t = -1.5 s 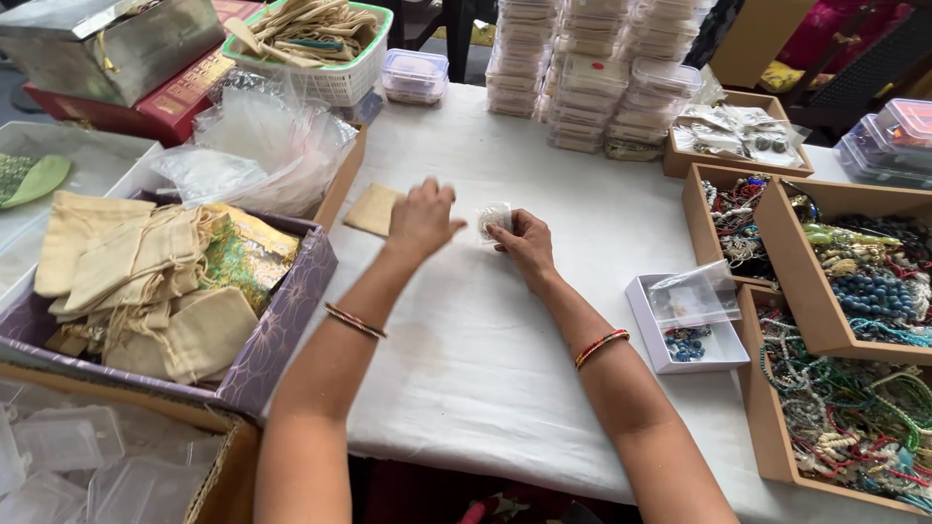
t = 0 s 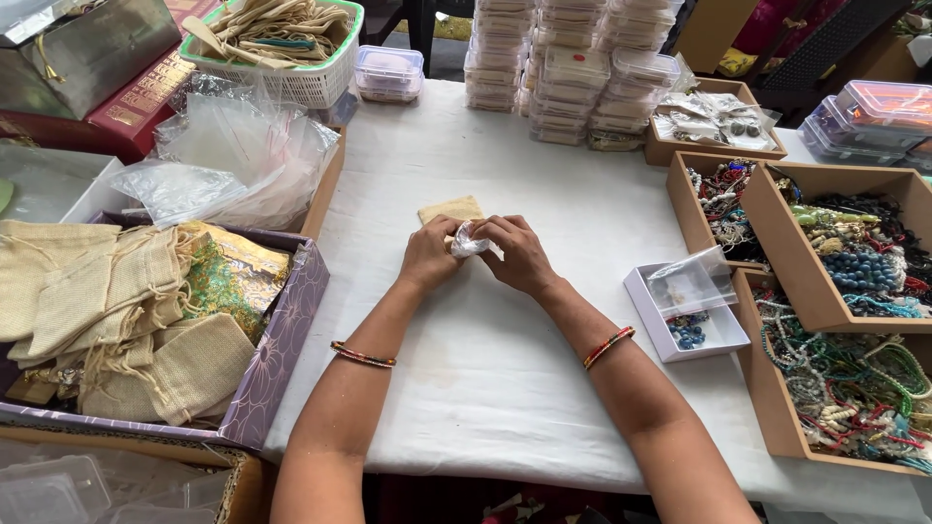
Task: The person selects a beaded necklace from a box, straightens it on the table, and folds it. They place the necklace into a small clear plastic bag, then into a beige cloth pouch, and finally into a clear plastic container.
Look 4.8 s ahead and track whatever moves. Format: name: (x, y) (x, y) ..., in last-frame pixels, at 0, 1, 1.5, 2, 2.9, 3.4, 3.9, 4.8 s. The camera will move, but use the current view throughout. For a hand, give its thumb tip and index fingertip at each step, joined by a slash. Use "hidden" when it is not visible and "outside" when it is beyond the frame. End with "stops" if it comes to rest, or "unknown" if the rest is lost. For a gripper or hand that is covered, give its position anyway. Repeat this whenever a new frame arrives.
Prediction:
beige cloth drawstring pouch: (450, 217) (454, 218) (457, 214) (456, 214) (480, 223) (485, 223) (479, 218) (478, 224)
left hand: (471, 253)/(469, 233) (464, 244)/(477, 233) (470, 251)/(475, 237) (467, 248)/(475, 232) (476, 257)/(475, 252) (470, 239)/(472, 231) (459, 218)/(456, 200) (457, 239)/(462, 227)
right hand: (475, 251)/(473, 235) (478, 255)/(474, 241) (486, 242)/(488, 239) (469, 251)/(467, 242) (484, 251)/(503, 224) (492, 242)/(504, 220) (484, 226)/(496, 195) (498, 244)/(496, 234)

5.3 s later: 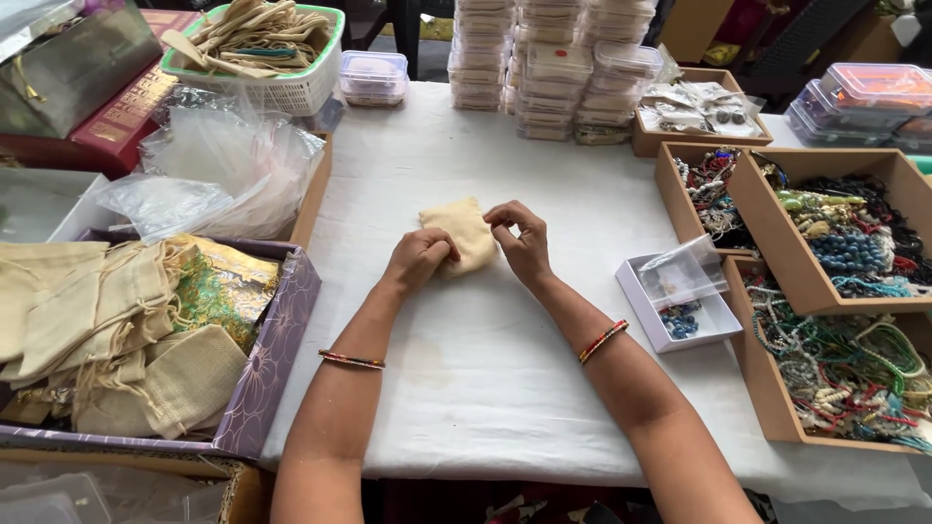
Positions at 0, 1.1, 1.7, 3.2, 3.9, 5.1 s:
beige cloth drawstring pouch: (460, 234) (450, 235) (444, 240) (451, 233) (456, 266) (459, 267)
left hand: (443, 245)/(454, 254) (432, 256)/(425, 242) (413, 247)/(408, 246) (438, 213)/(436, 212) (433, 245)/(422, 238) (436, 240)/(443, 236)
right hand: (498, 224)/(488, 223) (494, 232)/(495, 229) (470, 284)/(471, 267) (477, 220)/(479, 222) (473, 243)/(473, 225) (474, 228)/(486, 219)

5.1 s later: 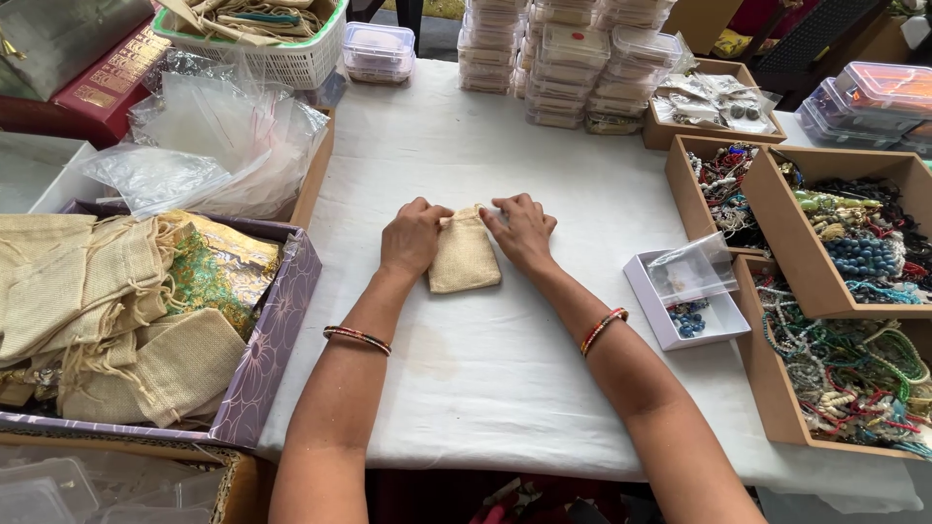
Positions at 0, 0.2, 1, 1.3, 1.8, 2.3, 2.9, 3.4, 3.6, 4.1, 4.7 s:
left hand: (440, 224)/(449, 220) (443, 229)/(467, 220) (447, 229)/(449, 212) (444, 230)/(428, 200) (453, 223)/(450, 215) (449, 212)/(450, 221) (470, 260)/(454, 239) (468, 264)/(460, 242) (456, 264)/(456, 247) (461, 286)/(458, 252) (470, 248)/(462, 234)
right hand: (480, 213)/(492, 204) (478, 217)/(480, 217) (469, 237)/(466, 230) (471, 235)/(472, 204) (473, 228)/(482, 204) (490, 217)/(487, 222) (480, 266)/(480, 257) (485, 269)/(482, 260) (488, 277)/(481, 261) (482, 268)/(479, 259) (469, 245)/(480, 231)

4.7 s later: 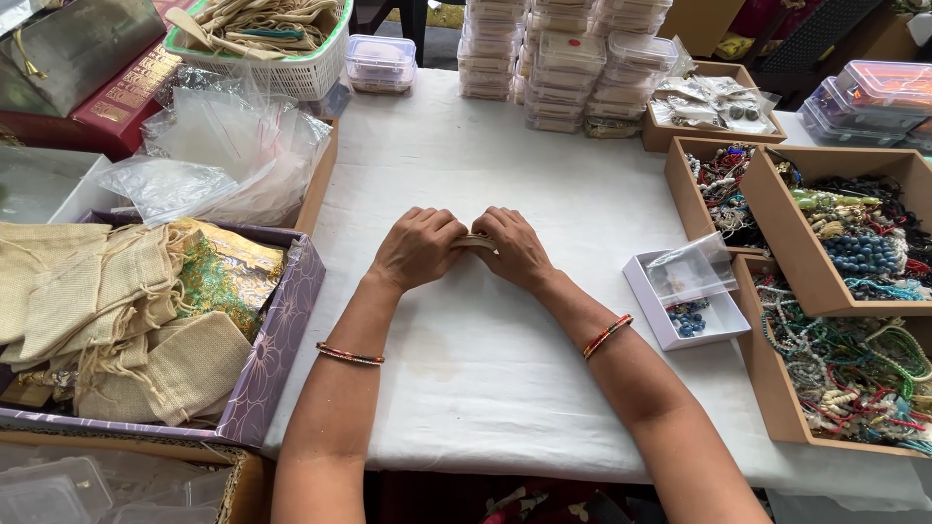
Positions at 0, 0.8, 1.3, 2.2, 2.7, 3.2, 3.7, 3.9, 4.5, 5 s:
beige cloth drawstring pouch: (470, 243) (475, 241) (473, 218) stops
left hand: (467, 249)/(458, 235) (466, 241)/(479, 236) (456, 228)/(463, 221) (454, 227)/(457, 223) stops
right hand: (466, 247)/(477, 232) (481, 216)/(498, 190) (478, 221)/(482, 211) (473, 227)/(476, 216) (472, 229)/(468, 221) stops

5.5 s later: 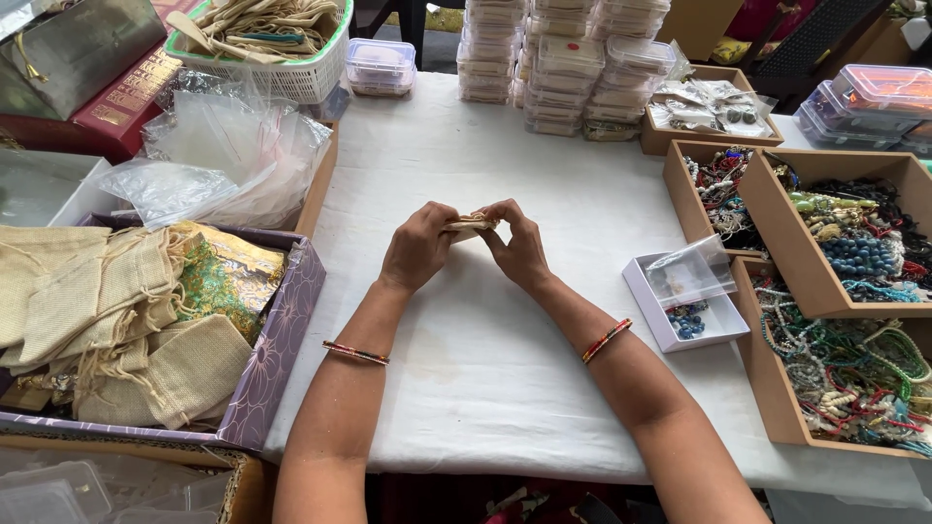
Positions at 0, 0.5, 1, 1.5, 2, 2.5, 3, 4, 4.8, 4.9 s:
left hand: (453, 226)/(455, 213) (457, 230)/(455, 226) (461, 230)/(456, 233) (460, 228)/(447, 232) (464, 233)/(455, 220) (467, 238)/(470, 230) (460, 228)/(463, 228) (458, 231)/(470, 229) (464, 237)/(466, 229) (463, 238)/(463, 233)
right hand: (476, 228)/(487, 215) (482, 224)/(479, 213) (471, 232)/(465, 229) (475, 227)/(475, 228) (478, 226)/(494, 213) (479, 225)/(495, 215) (476, 224)/(483, 215) (475, 229)/(476, 221) stops

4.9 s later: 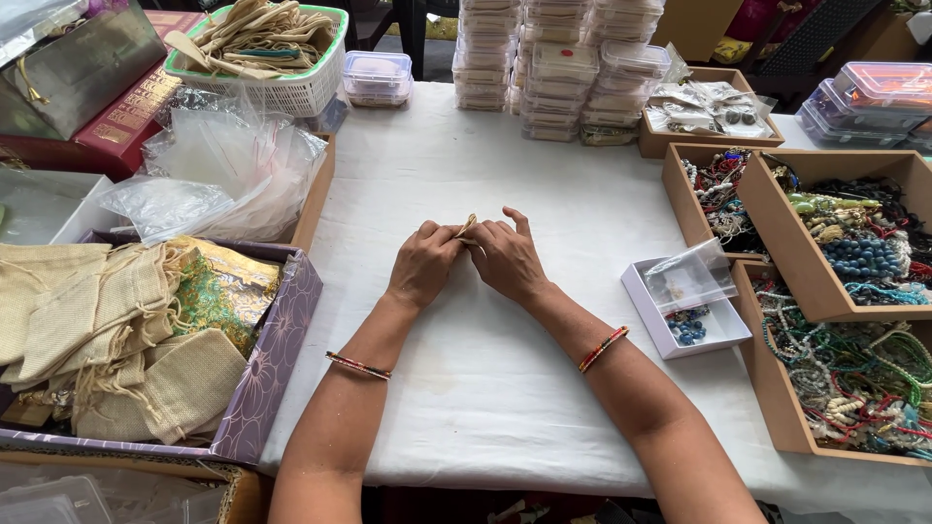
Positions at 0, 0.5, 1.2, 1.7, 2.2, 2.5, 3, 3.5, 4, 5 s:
right hand: (469, 242)/(468, 234) (471, 242)/(465, 237) (471, 238)/(463, 234) (470, 264)/(468, 230) (467, 255)/(467, 233) (467, 248)/(473, 229) (488, 214)/(483, 227) (473, 230)/(474, 219) (474, 229)/(478, 221) (468, 232)/(479, 203)

